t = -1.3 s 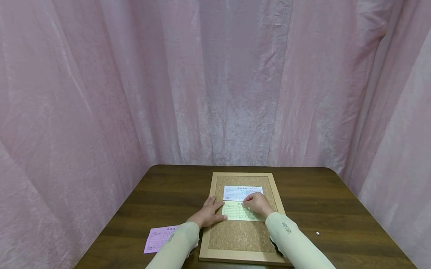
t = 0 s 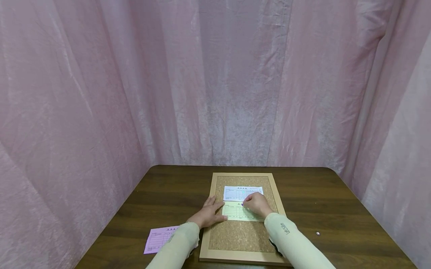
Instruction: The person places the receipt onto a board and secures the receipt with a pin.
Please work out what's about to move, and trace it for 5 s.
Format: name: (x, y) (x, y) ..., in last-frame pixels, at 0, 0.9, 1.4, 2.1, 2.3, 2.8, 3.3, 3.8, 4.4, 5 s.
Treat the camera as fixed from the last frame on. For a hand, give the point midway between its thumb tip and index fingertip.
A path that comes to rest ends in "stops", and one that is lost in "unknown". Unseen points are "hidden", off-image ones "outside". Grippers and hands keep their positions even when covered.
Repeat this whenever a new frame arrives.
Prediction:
right hand: (242, 204) (242, 204) (242, 205) (242, 205) (243, 205) (243, 206) (247, 206) (259, 206) (272, 204) (273, 208)

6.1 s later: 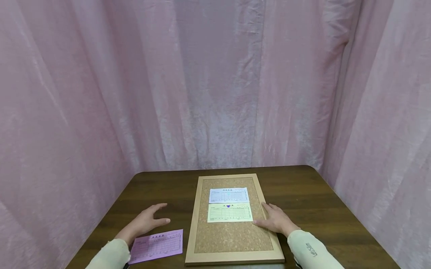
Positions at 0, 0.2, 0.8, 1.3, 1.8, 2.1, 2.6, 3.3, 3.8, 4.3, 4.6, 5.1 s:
left hand: (167, 211) (157, 217) (141, 228) (139, 234) (138, 239) stops

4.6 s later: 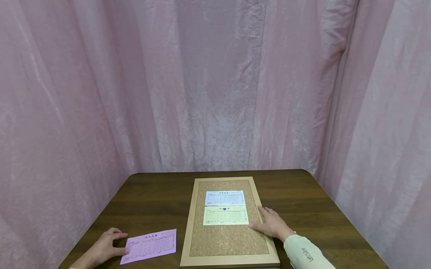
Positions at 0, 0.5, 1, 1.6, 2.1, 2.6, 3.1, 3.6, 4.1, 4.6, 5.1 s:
pink paper receipt: (150, 247) (149, 245) (150, 243) (151, 240) (151, 241) (152, 232) (158, 225) (160, 219) (161, 208) (168, 202) (182, 199)
left hand: (128, 242) (129, 242) (129, 243) (131, 240) (131, 235) (130, 225) (136, 220) (139, 213) (141, 204) (148, 198) (161, 197)

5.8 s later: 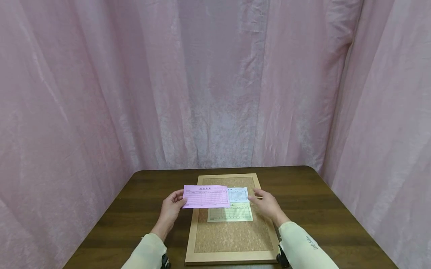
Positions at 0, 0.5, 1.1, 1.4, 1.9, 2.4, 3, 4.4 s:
pink paper receipt: (205, 197) (216, 199) (222, 201) (224, 202) (226, 207) (227, 213) (228, 221) (232, 234)
left hand: (185, 195) (195, 196) (200, 198) (200, 199) (203, 203) (204, 209) (205, 217) (206, 226)
right hand: (249, 192) (239, 193) (240, 197) (242, 197) (245, 200) (246, 206) (248, 215) (251, 225)

